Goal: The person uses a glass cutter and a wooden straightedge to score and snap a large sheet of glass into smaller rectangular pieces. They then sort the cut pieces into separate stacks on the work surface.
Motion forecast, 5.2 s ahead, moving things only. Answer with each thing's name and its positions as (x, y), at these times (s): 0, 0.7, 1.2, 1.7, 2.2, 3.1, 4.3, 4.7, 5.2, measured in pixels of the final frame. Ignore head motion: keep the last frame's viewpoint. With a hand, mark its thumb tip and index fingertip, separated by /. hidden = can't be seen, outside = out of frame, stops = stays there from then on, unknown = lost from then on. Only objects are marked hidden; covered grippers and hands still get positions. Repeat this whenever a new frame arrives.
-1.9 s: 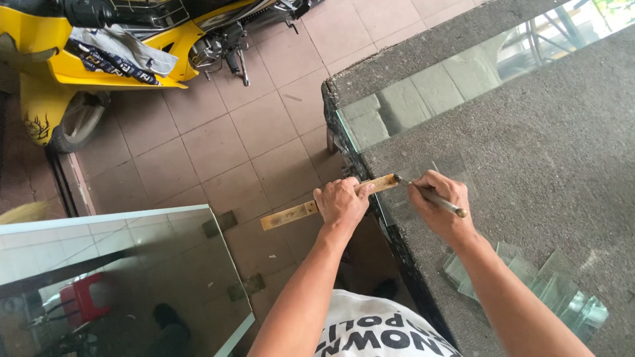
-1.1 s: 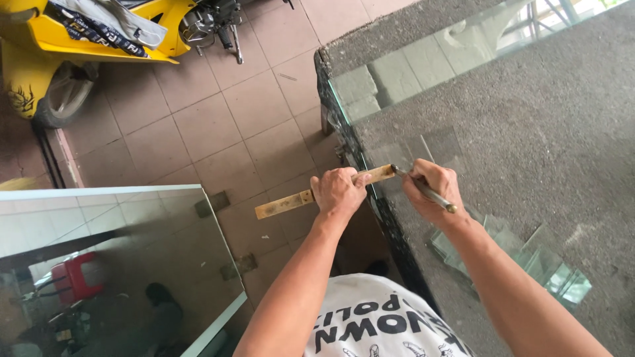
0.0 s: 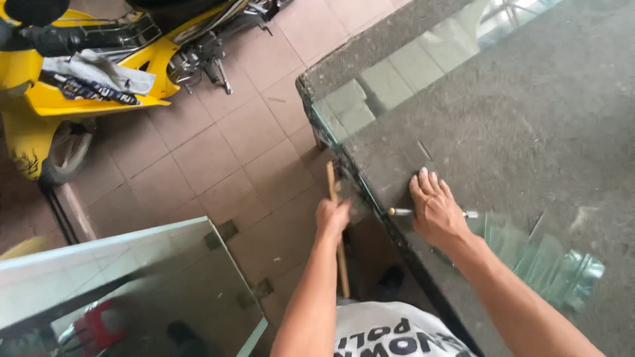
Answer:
wooden straightedge: (338, 230) (405, 223) (339, 226) (336, 208) (336, 210) (338, 214) (369, 210) (352, 232) (416, 209)
metal glass cutter: (433, 213) (626, 295) (599, 244) (443, 164) (458, 188) (440, 203) (454, 199) (450, 204) (556, 244)
small clear glass sheet: (407, 180) (449, 198) (449, 198) (418, 191) (414, 202) (414, 202) (413, 179) (417, 175) (436, 186)
small rectangular glass piece: (353, 203) (602, 303) (586, 256) hidden hidden hidden hidden hidden hidden
small rectangular glass piece: hidden hidden hidden hidden hidden hidden hidden (365, 205) (527, 250)
left hand: (354, 202)/(351, 212) (396, 213)/(403, 230) (375, 197)/(363, 205) (376, 188)/(367, 197) (376, 190)/(366, 198) (376, 194)/(369, 204) (389, 177)/(378, 188) (359, 203)/(356, 207) (444, 211)/(422, 216)
right hand: (420, 219)/(415, 179) (584, 308)/(584, 309) (574, 258)/(585, 252) (437, 190)/(448, 179) (444, 173)/(438, 189) (418, 192)/(428, 199) (448, 193)/(431, 161) (438, 208)/(424, 170) (535, 273)/(524, 256)

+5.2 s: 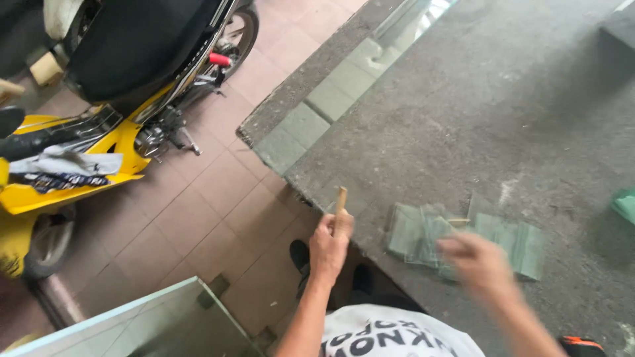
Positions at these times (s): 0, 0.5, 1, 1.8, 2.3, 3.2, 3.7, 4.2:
wooden straightedge: (337, 228) (290, 247) (281, 241) (280, 242) (280, 244) (291, 257) (309, 240) (291, 212)
metal glass cutter: (460, 224) (459, 190) (366, 179) (372, 195) (367, 203) (383, 218) (363, 168) (339, 169)
small clear glass sheet: (362, 210) (362, 210) (329, 206) (295, 216) (295, 216) (295, 216) (291, 181) (282, 164)
small rectangular glass piece: (442, 236) (442, 214) hidden hidden hidden hidden hidden hidden
left hand: (358, 223)/(346, 232) (305, 214)/(302, 223) (305, 211)/(301, 221) (305, 213)/(301, 223) (306, 214)/(301, 225) (319, 229)/(315, 240) (314, 199)/(304, 218) (293, 181)/(290, 186)
right hand: (452, 255)/(442, 242) (437, 211)/(448, 207) (346, 200)/(355, 191) (330, 197)/(334, 199) (325, 203)/(336, 205) (345, 218)/(357, 221) (351, 174)/(355, 169) (318, 181)/(340, 169)

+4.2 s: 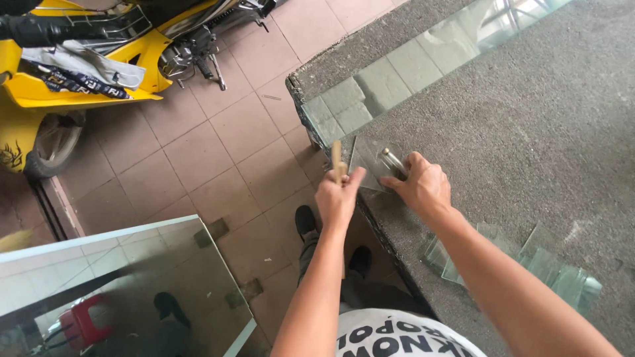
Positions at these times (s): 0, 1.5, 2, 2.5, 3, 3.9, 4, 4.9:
wooden straightedge: (339, 203) (410, 246) (441, 263) (447, 267) (373, 197) (379, 196) stops
metal glass cutter: (396, 166) (476, 180) stops
small clear glass sheet: (370, 164) outside outside outside outside hidden hidden hidden
stack of small glass rectangles: hidden hidden hidden hidden (546, 316) (567, 320) (588, 335) outside
bunch of greenish glass rectangles: hidden hidden outside outside outside outside outside (616, 347)
left hand: (353, 172)/(346, 174) (499, 239)/(499, 256) (566, 308)/(546, 303) (593, 318)/(585, 263) (446, 176)/(415, 165) (499, 300)/(462, 268) (521, 310)/(481, 279) outside/(586, 318)
right hand: (383, 180)/(410, 174) (534, 279)/(519, 313) (536, 318)/(506, 319) (503, 318)/(508, 297) outside (614, 356)/outside outside outside/(630, 355)

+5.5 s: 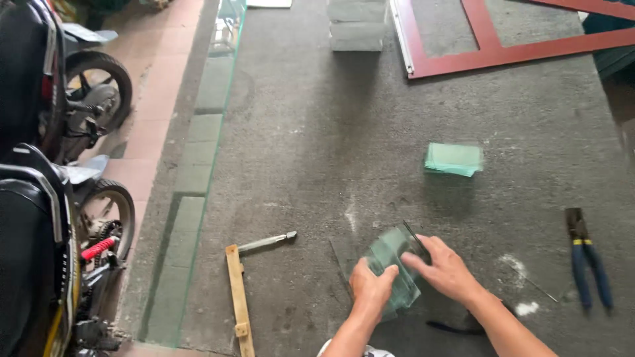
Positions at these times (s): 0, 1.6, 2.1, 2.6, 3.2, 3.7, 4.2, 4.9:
stack of small glass rectangles: (382, 273) (289, 326) (269, 315) (277, 310) (280, 297) (288, 290) (299, 288) (258, 299)
bunch of greenish glass rectangles: (405, 248) (382, 258) (382, 258) (382, 258) (382, 258) (386, 245) (389, 245) (404, 245)
left hand: (396, 266)/(380, 258) (303, 296)/(282, 285) (296, 303)/(270, 298) (302, 304)/(276, 299) (306, 294)/(284, 290) (312, 292)/(290, 284) (321, 291)/(297, 280) (283, 293)/(289, 273)

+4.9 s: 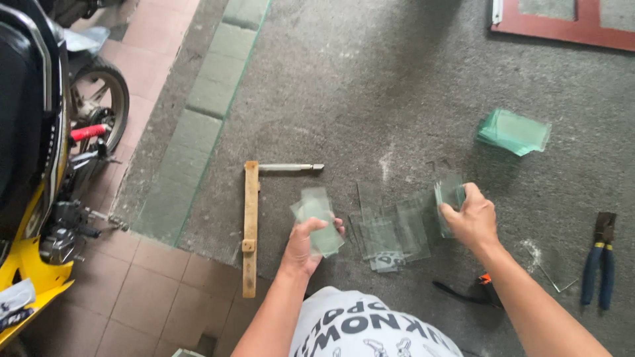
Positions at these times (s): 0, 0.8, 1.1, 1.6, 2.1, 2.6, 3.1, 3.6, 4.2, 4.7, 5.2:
stack of small glass rectangles: (317, 221) (312, 236) (311, 224) (318, 209) stops
bunch of greenish glass rectangles: (449, 206) (317, 237) hidden hidden hidden hidden hidden hidden hidden hidden hidden
bunch of clear glass rectangles: (393, 234) (393, 234) (390, 237) (393, 232) (392, 236) (368, 228) (347, 264) (344, 275) (365, 232) (372, 235) (377, 237)
small rectangular glass piece: hidden hidden hidden hidden hidden hidden hidden hidden (425, 206) (435, 201) (436, 200)
left hand: (324, 224)/(329, 206) (322, 230)/(324, 221) (330, 220)/(313, 198) (345, 216)/(319, 173) (379, 237)/(358, 221) (358, 230)/(362, 232) (361, 232)/(359, 227) (357, 275)/(364, 252) (385, 230)/(387, 215) (385, 228)/(395, 217) (388, 227)/(398, 218)
right hand: (447, 206)/(462, 194) (326, 260)/(328, 227) (410, 230)/(444, 209) (412, 222)/(437, 207) (387, 237)/(416, 222) (365, 238)/(385, 231) (363, 271)/(366, 260) (372, 204)/(387, 198) (422, 201)/(427, 199) (437, 197)/(438, 204) (433, 205)/(430, 210)

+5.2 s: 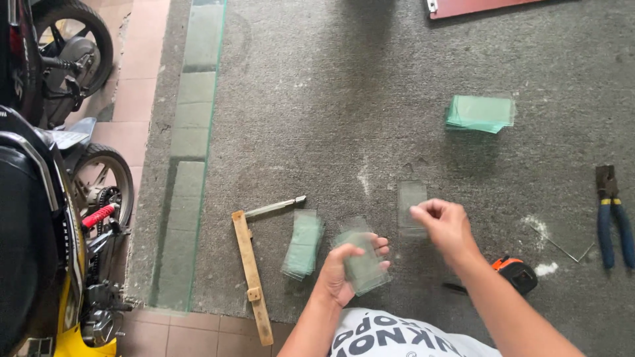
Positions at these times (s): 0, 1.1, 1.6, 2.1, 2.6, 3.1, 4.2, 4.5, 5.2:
bunch of clear glass rectangles: (361, 258) (365, 265) (360, 273) (355, 277) (353, 275) (355, 271) (357, 269) (360, 263) (367, 259)
small rectangular glass piece: hidden (382, 254) (408, 212) (413, 211) hidden hidden hidden hidden hidden
small rectangular glass piece: hidden hidden hidden hidden hidden hidden (368, 260) (416, 209) (412, 207)
left hand: (363, 250)/(374, 235) (377, 254)/(381, 241) (369, 260)/(375, 247) (361, 259)/(369, 249) (355, 269)/(364, 245) (360, 264)/(369, 244) (365, 246)/(373, 246) (357, 248)/(364, 240) (367, 236)/(373, 242)
right hand: (410, 211)/(410, 216) (386, 230)/(384, 233) (403, 209)/(416, 199) (419, 200)/(429, 198) (420, 194)/(423, 204) (413, 213)/(415, 221) (382, 244)/(383, 248) (425, 197)/(431, 201) (428, 208)/(433, 212)

